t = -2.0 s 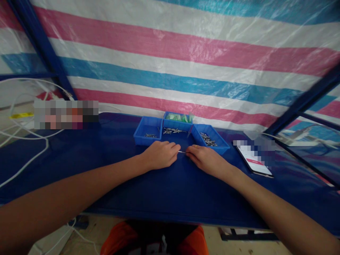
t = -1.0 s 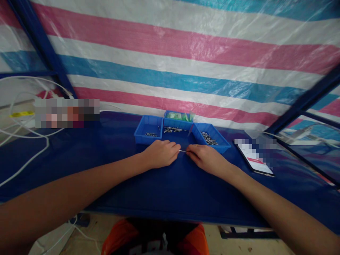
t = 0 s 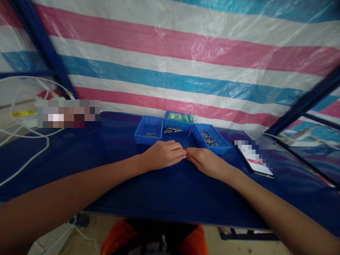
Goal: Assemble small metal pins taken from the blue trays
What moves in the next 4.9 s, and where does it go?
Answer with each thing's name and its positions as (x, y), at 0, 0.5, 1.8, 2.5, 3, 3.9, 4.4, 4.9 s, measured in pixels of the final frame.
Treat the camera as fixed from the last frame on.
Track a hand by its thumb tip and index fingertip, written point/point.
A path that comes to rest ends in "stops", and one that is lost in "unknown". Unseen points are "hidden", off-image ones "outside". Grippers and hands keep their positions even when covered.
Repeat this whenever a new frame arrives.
left hand: (183, 157)/(182, 154) (181, 156)/(175, 154) (176, 150)/(177, 151) stops

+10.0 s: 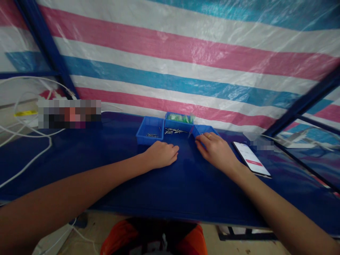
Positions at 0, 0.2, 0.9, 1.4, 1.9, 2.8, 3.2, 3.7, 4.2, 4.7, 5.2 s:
left hand: (178, 154)/(174, 153) (177, 154)/(173, 153) (167, 138)/(160, 137) (171, 142)/(166, 142) (175, 154)/(173, 155) (179, 155)/(177, 155) stops
right hand: (198, 142)/(197, 141) (190, 146)/(188, 145) (175, 133)/(173, 133) (179, 147)/(180, 147) (185, 155)/(184, 155) (187, 156)/(186, 157) (187, 154)/(186, 155) (187, 155)/(183, 155) (186, 156)/(184, 155) (188, 155)/(186, 157) (188, 155)/(187, 156)

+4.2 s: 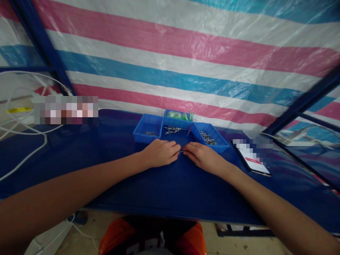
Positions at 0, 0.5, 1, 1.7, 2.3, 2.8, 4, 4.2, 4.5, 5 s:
right hand: (185, 154)/(182, 153) (186, 153)/(184, 155) (186, 153)/(186, 153) (187, 154)/(186, 154) (185, 152)/(184, 153) (187, 153)/(185, 154) (189, 149)/(188, 148) (188, 149)/(185, 148) (188, 150)/(187, 151) (187, 152)/(187, 152)

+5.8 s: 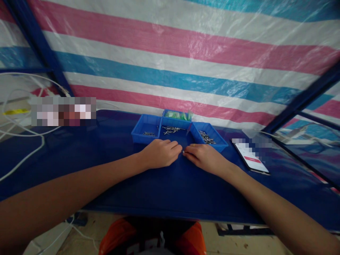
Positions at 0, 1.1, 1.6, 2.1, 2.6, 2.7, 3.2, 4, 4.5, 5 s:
right hand: (185, 154)/(187, 157) (187, 150)/(183, 148) (188, 153)/(186, 153) stops

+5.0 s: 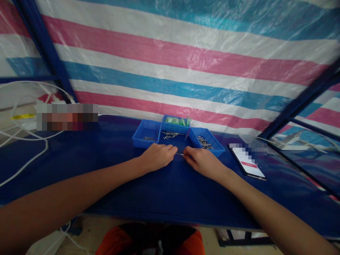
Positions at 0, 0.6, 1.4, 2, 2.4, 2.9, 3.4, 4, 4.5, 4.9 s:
left hand: (174, 154)/(171, 154) (175, 155)/(171, 155) (177, 157)/(171, 156) (174, 159)/(168, 160) (174, 160)/(167, 161) (174, 159)/(168, 160) (174, 158)/(171, 157) stops
right hand: (186, 157)/(185, 157) (185, 157)/(185, 157) (201, 139)/(203, 141) (178, 145)/(175, 143) (173, 137)/(171, 137) (180, 150)/(180, 151) (182, 155)/(180, 156) stops

